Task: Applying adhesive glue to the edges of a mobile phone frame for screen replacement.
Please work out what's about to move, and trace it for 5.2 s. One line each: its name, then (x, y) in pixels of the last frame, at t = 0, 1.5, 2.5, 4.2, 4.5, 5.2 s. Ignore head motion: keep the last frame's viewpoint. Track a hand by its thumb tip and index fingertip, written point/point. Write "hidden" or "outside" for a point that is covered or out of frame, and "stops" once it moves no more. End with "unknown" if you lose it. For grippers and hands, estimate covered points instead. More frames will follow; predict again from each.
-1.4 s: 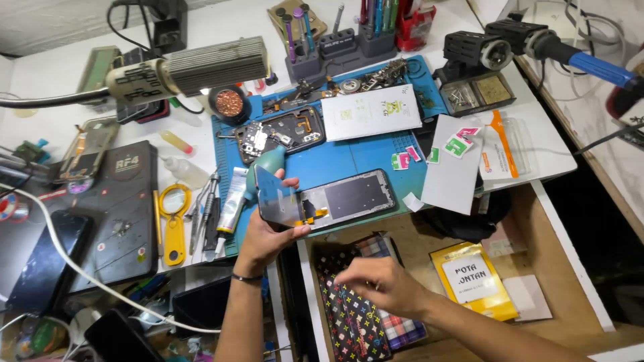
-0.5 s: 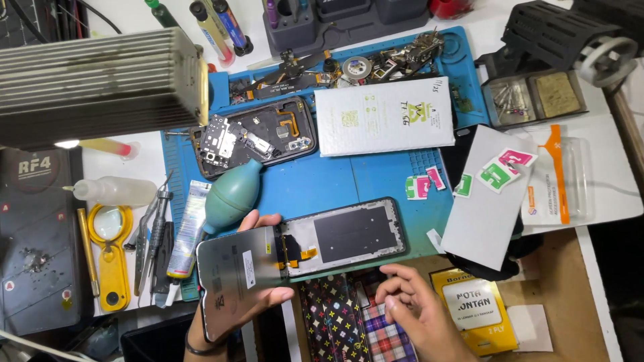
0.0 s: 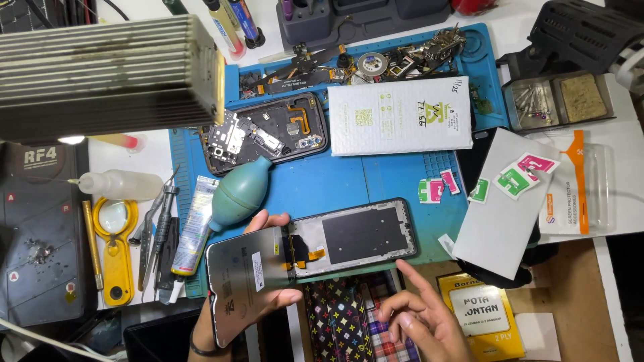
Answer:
phone replacement screen: (249, 279) (255, 249) (261, 248) (262, 241) (256, 241) (262, 248)
left hand: (296, 293)/(264, 213) (310, 304)/(273, 210) (306, 304)/(268, 209) (309, 296)/(272, 205) (307, 300)/(269, 207) (304, 305)/(269, 210)
right hand: (401, 312)/(400, 263) (393, 289)/(392, 238) (354, 343)/(372, 339) unknown

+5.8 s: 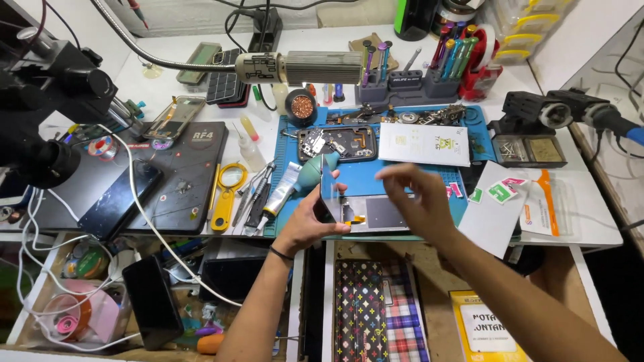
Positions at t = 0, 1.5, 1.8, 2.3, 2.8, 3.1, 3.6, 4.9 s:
right hand: (386, 186)/(377, 180) (457, 135)/(447, 119) (447, 175)/(438, 120) (448, 157)/(432, 105) (434, 168)/(420, 109) (427, 165)/(406, 110) (436, 166)/(404, 117) (498, 274)/(481, 222)

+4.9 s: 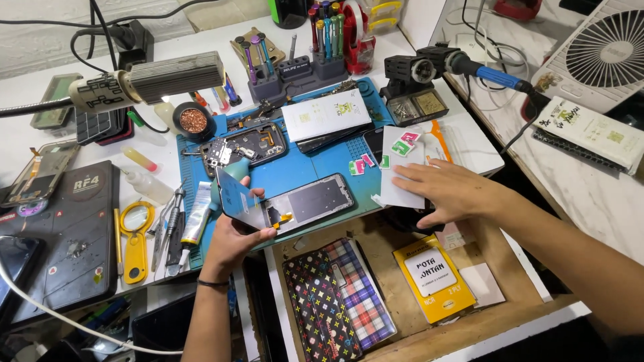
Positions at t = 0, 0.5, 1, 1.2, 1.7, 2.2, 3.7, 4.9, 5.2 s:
phone replacement screen: (241, 200) (241, 201) (242, 199) (241, 199) (243, 200) (242, 200) (244, 198) (230, 204) (224, 206)
green and pink sticker pair: (357, 167) (357, 167) (357, 167) (357, 167) (357, 167) (357, 167) (393, 153) (400, 152) (400, 152)
left hand: (278, 234)/(250, 183) (279, 234)/(249, 181) (278, 232)/(249, 181) (278, 233)/(250, 182) (279, 235)/(251, 182) (279, 235)/(251, 183) (278, 235)/(250, 182) (268, 226)/(247, 186) (266, 226)/(242, 183)
right hand: (420, 225)/(394, 183) (363, 169)/(357, 168) (373, 167)/(357, 164) (372, 171)/(352, 163) (381, 147)/(367, 146) (370, 175)/(362, 166) (390, 155)/(398, 161) (348, 267)/(333, 234) (351, 264)/(338, 246)

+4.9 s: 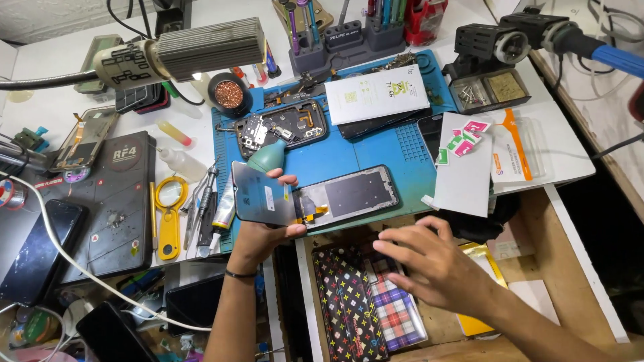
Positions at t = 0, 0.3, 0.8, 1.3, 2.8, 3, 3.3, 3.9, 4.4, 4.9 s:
phone replacement screen: (264, 196) (257, 199) (250, 199) (248, 197) (255, 206) (253, 206) (253, 207) (252, 209) stops
left hand: (303, 225)/(283, 177) (300, 225)/(278, 173) (294, 222)/(272, 173) (291, 219)/(271, 174) (305, 232)/(270, 181) (307, 232)/(272, 182) (305, 232)/(273, 183) (305, 231)/(268, 180) (302, 233)/(266, 180) (291, 232)/(271, 182)
right hand: (387, 280)/(376, 244) (391, 277)/(379, 257) (405, 273)/(393, 251) (401, 276)/(387, 258) (294, 189)/(285, 187) (294, 190)/(287, 186) (291, 188)/(284, 184) (291, 190)/(282, 184) (315, 236)/(302, 198) (308, 255)/(302, 214)

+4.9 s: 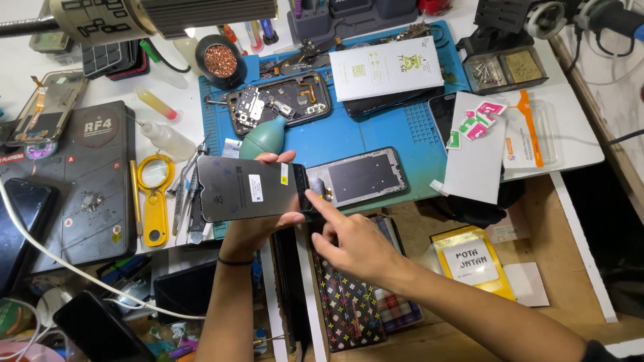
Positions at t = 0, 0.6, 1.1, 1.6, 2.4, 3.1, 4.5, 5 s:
phone replacement screen: (251, 188) (252, 185) (252, 188) (252, 186) (256, 183) (264, 184) (272, 175) (268, 167)
T-7000 glue tube: (231, 149) (231, 149) (231, 149) (231, 149) (231, 149) (231, 149) (228, 170) (144, 263)
white glue cap: (205, 229) (205, 229) (205, 229) (205, 229) (205, 229) (205, 229) hidden (136, 306)
left hand: (299, 216)/(276, 160) (300, 215)/(277, 159) (305, 215)/(274, 157) (306, 215)/(273, 155) (305, 215)/(274, 155) (312, 220)/(278, 156) stops
right hand: (316, 240)/(308, 195) (316, 248)/(308, 221) (320, 249)/(309, 202) (314, 248)/(302, 196) (400, 204)/(396, 121) (388, 194)/(381, 130) (207, 200)/(213, 202) (163, 258)/(135, 257)

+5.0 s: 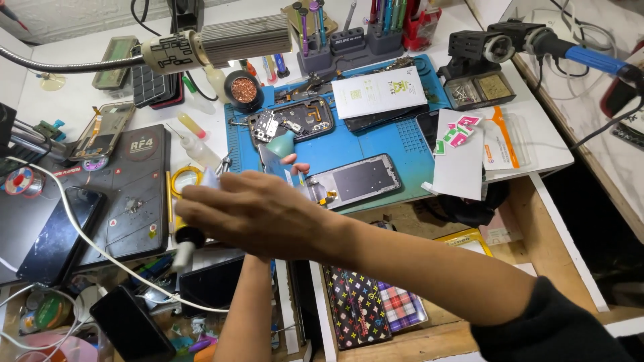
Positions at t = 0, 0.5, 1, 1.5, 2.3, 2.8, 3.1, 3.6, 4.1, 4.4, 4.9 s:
phone replacement screen: (282, 169) (305, 172) (357, 157) (363, 168) (369, 172) (355, 179) stops
T-7000 glue tube: (198, 209) (504, 245) (485, 211) (474, 214) (466, 213) (416, 237) (408, 231) (413, 219) (402, 227) (401, 227) (399, 234)
white glue cap: (183, 256) outside (570, 209) (553, 215) (538, 203) (404, 199) (340, 197) (253, 194) hidden hidden hidden
left hand: (320, 215)/(295, 158) (333, 202)/(306, 149) (352, 205)/(331, 156) (354, 207)/(331, 162) (361, 209)/(341, 154) (424, 226)/(410, 220) (308, 194)/(296, 212) (263, 193)/(249, 190) (254, 206)/(257, 199) (256, 207)/(260, 205) (258, 207)/(262, 202)
right hand: (206, 216)/(189, 211) (512, 273)/(532, 229) (506, 221)/(511, 198) (486, 224)/(496, 200) (480, 222)/(482, 198) (421, 249)/(414, 241) (399, 245)/(394, 229) (410, 233)/(399, 222) (401, 236)/(390, 228) (400, 239)/(388, 230) (397, 244)/(386, 236)

